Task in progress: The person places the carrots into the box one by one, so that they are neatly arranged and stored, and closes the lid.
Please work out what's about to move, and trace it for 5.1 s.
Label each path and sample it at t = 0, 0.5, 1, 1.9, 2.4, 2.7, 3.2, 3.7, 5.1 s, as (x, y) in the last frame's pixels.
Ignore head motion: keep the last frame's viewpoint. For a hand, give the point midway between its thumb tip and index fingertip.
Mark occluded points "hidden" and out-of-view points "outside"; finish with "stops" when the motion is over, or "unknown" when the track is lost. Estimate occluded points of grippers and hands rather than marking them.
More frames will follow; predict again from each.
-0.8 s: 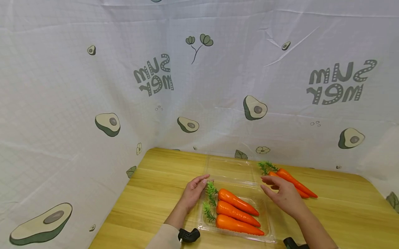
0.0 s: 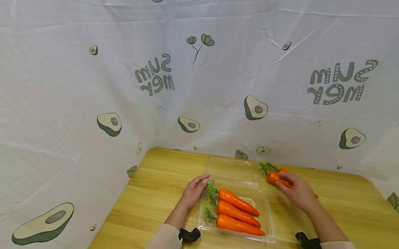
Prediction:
orange carrot with green top: (282, 183) (281, 183) (281, 183) (282, 185) (282, 183) (280, 183) (275, 180) (268, 181) (249, 196)
right hand: (285, 181) (291, 181) (292, 184) (291, 186) (291, 186) (290, 187) (284, 185) (278, 188) (257, 202)

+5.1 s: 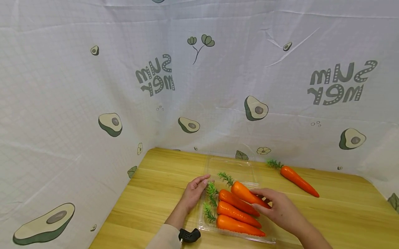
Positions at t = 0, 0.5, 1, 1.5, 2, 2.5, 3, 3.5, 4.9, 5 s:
orange carrot with green top: (249, 196) (240, 207) (237, 215) (237, 216) stops
right hand: (257, 202) (248, 212) (245, 221) (246, 221) (254, 210) (269, 198) (280, 187) (291, 179) (310, 182) (309, 183)

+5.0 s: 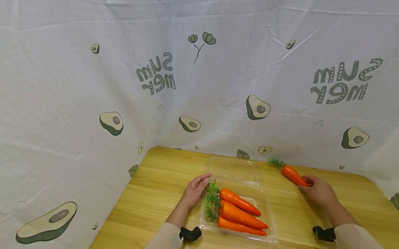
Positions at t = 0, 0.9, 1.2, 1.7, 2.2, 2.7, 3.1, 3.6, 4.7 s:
orange carrot with green top: (297, 178) (294, 177) (292, 177) (289, 175) (286, 174) (281, 175) (275, 176) (262, 183) (244, 201)
right hand: (311, 183) (306, 182) (304, 182) (302, 180) (299, 180) (292, 182) (286, 184) (273, 190) (255, 208)

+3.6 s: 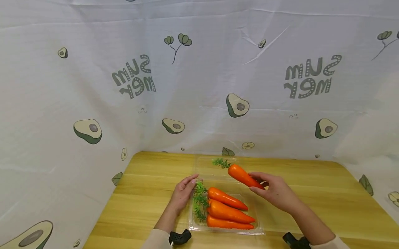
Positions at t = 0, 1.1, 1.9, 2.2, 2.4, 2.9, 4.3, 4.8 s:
orange carrot with green top: (245, 178) (237, 198) stops
right hand: (256, 184) (241, 204) (243, 202) (250, 195) (255, 190) (264, 181) (256, 183) (257, 183)

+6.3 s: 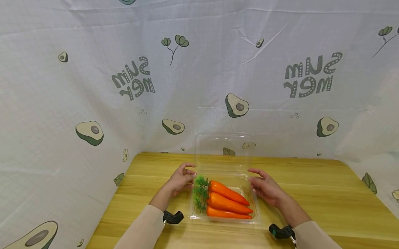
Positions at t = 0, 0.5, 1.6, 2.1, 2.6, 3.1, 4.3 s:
left hand: (202, 172) (202, 172) (202, 174) (199, 181) (197, 199) (199, 211) (201, 205)
right hand: (256, 176) (257, 174) (260, 175) (263, 189) (265, 200) (263, 212) (262, 206)

